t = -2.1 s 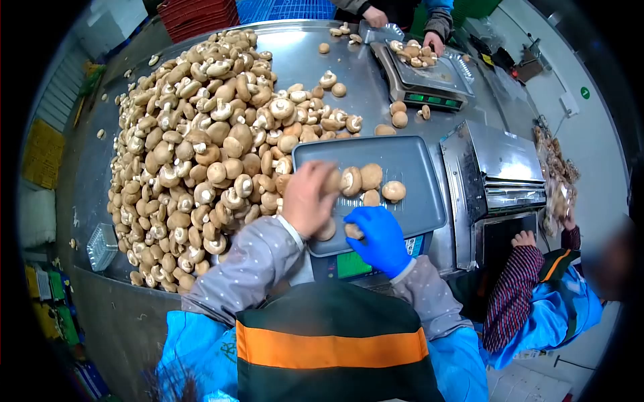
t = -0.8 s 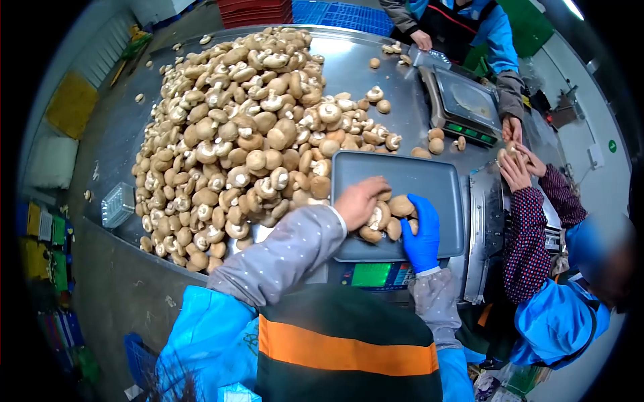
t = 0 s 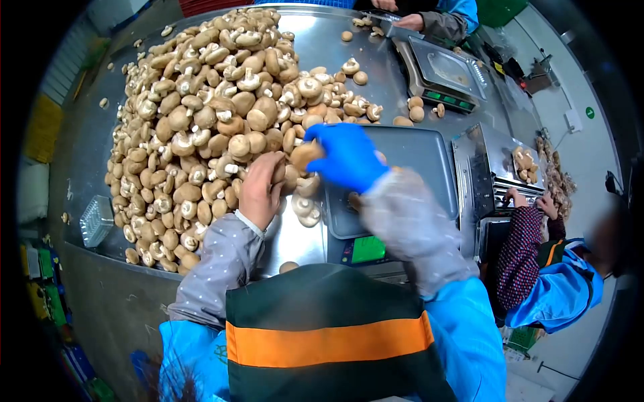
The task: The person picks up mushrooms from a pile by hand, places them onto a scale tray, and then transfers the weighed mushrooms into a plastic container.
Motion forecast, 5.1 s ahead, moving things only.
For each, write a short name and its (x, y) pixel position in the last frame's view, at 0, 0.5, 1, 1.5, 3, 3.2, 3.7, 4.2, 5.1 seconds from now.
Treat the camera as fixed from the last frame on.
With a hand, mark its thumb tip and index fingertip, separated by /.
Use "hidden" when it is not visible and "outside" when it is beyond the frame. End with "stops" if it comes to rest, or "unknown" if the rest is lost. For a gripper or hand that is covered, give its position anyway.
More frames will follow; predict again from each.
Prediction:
clear plastic tray of mushrooms: (387, 188) (391, 190) (388, 186) (388, 186) (388, 186) (388, 186) (388, 186) (397, 189) (509, 155)
left hand: (281, 180)/(283, 157) (393, 210)/(408, 171) outside/(484, 393) (312, 270)/(310, 251) (399, 185)/(393, 155) (369, 170)/(379, 144) (412, 143)/(400, 126) (402, 198)/(390, 162) (492, 168)/(485, 138)
right hand: (313, 161)/(311, 138) (415, 202)/(421, 183) (441, 211)/(444, 197) (389, 198)/(400, 171) (454, 195)/(458, 180) (449, 204)/(453, 186) (428, 189)/(435, 170) (437, 180)/(446, 169) (528, 161)/(527, 158)

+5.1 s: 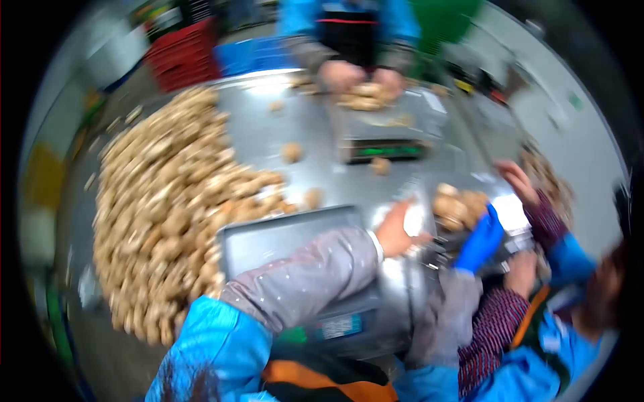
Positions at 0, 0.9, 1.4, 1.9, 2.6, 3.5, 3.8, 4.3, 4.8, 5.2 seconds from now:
clear plastic tray of mushrooms: (458, 208) (346, 226) stops
clear plastic tray of mushrooms: hidden (85, 290) (86, 289) (75, 299) (191, 334) (213, 335) (197, 334) (194, 333) (182, 330) (199, 318)
left hand: (423, 238)/(411, 200) (152, 386)/(149, 382) (140, 380)/(140, 377) (128, 375)/(127, 371) (135, 335)/(127, 314) (157, 350)/(135, 324) (173, 347)/(148, 318) (178, 348)/(163, 318) (173, 355)/(154, 318) (186, 336)/(160, 303)
right hand: (482, 211)/(484, 205) (93, 300)/(88, 291) (91, 296)/(92, 295) (82, 306)/(81, 306) (198, 336)/(193, 317) (222, 342)/(212, 326) (205, 334)/(198, 318) (210, 333)/(202, 319) (206, 335)/(209, 319) (213, 309)/(213, 289)

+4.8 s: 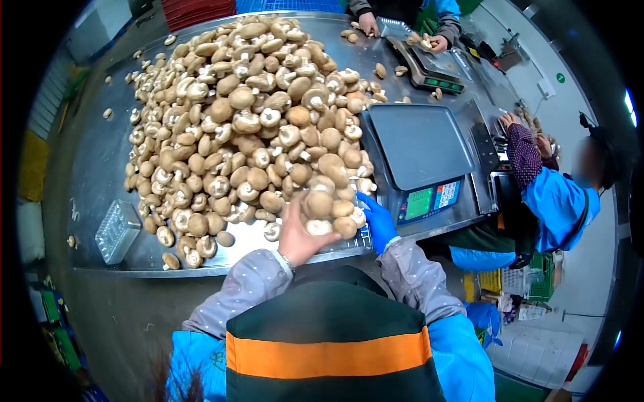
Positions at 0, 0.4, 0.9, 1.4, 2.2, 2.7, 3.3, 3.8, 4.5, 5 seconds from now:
clear plastic tray of mushrooms: (332, 209) (391, 166) (432, 144) (453, 136) (441, 146) (457, 138) (445, 146) (442, 148) stops
left hand: (336, 237)/(308, 193) (399, 176)/(381, 138) (445, 152)/(426, 134) (456, 144)/(463, 120) (449, 129)/(452, 122) (426, 115)/(420, 102) (439, 149)/(437, 129) (424, 118)/(403, 113) (447, 157)/(437, 131) (449, 162)/(437, 132)
right hand: (360, 208)/(355, 194) (407, 154)/(394, 142) (432, 126)/(422, 109) (465, 126)/(455, 120) (462, 137)/(461, 126) (445, 169)/(445, 149) (450, 148)/(450, 132) (481, 144)/(478, 135) (444, 116)/(444, 107) (454, 164)/(460, 149)

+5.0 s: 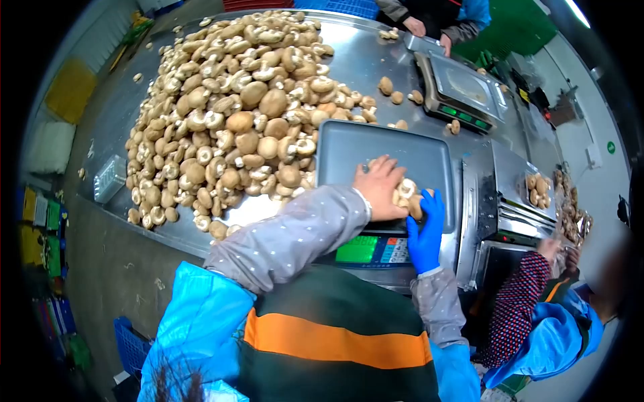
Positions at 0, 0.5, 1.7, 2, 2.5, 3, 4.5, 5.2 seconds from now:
clear plastic tray of mushrooms: (401, 196) (396, 193) (402, 195) (461, 165) (516, 178) hidden hidden hidden
left hand: (404, 212)/(402, 169) (267, 163)/(271, 144) (385, 182)/(358, 161) (456, 157)/(425, 137) (516, 177)/(498, 156) (203, 214)/(204, 213) (111, 196)/(95, 177) (108, 183)/(101, 182)
right hand: (410, 217)/(423, 198) (447, 241)/(454, 224) (431, 208)/(441, 195) (491, 181)/(498, 170) (526, 171)/(528, 172) (195, 147)/(185, 107) (117, 186)/(105, 171) (134, 226)/(126, 222)

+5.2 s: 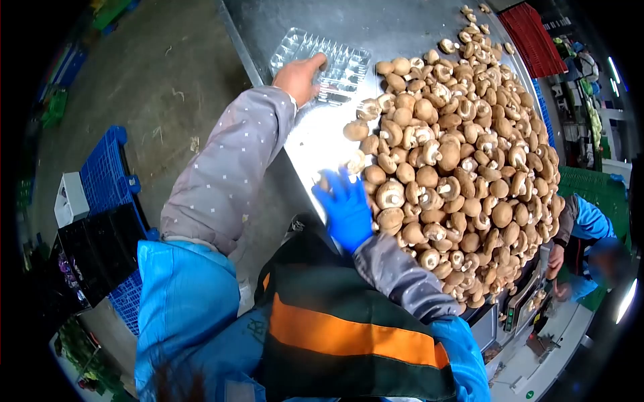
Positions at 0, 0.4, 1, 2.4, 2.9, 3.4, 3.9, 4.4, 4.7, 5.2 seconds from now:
clear plastic tray of mushrooms: (322, 65) hidden hidden (315, 100) (465, 302) (428, 345) (409, 328) (414, 321) (409, 309) (432, 343)
stack of clear plastic trays: (324, 72) (325, 67) (325, 76) (350, 179) stops
left hand: (332, 88)/(319, 67) (304, 28)/(298, 24) (324, 36)/(320, 35) (330, 97)/(330, 97) (425, 320)/(434, 320) (383, 307)/(407, 278) (376, 307)/(406, 279) (399, 313)/(408, 271) (412, 321)/(414, 290) (427, 356)/(450, 337)
right hand: (329, 209)/(319, 187) (372, 123)/(372, 96) (350, 133)/(347, 128) (378, 244)/(386, 220) (430, 332)/(461, 290) (429, 352)/(431, 348) (419, 334)/(419, 333) (424, 327)/(429, 321) (423, 316)/(424, 310) (433, 333)/(436, 322)

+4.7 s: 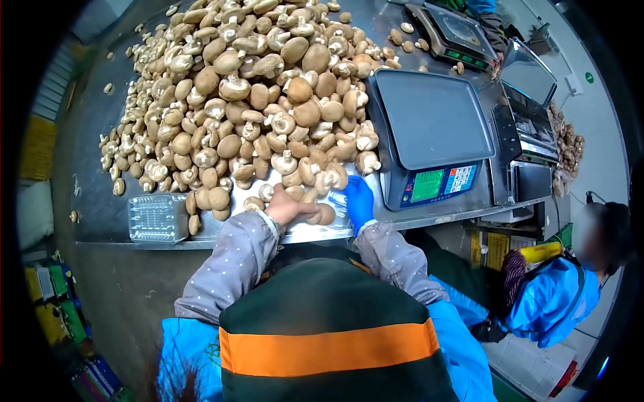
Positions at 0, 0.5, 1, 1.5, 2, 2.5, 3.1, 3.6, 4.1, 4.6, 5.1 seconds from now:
clear plastic tray of mushrooms: (320, 199) (334, 198) (435, 130) (456, 113) (443, 117) (453, 119) (451, 120) (451, 120) (451, 120) (451, 120) (448, 125)
left hand: (317, 205)/(294, 186) (335, 216)/(318, 171) (424, 130)/(403, 94) (424, 99)/(421, 74) (446, 99)/(425, 77) (440, 95)/(436, 88) (401, 99)/(394, 86) (366, 119)/(356, 87) (431, 100)/(420, 77) (428, 101)/(421, 85) (442, 136)/(435, 109)
right hand: (344, 182)/(341, 177) (345, 183)/(327, 176) (452, 122)/(431, 109) (480, 141)/(464, 140) (466, 122)/(470, 103) (469, 135)/(470, 120) (486, 122)/(484, 108) (408, 177)/(404, 157) (458, 148)/(460, 123) (459, 118)/(467, 96) (449, 106)/(448, 101)

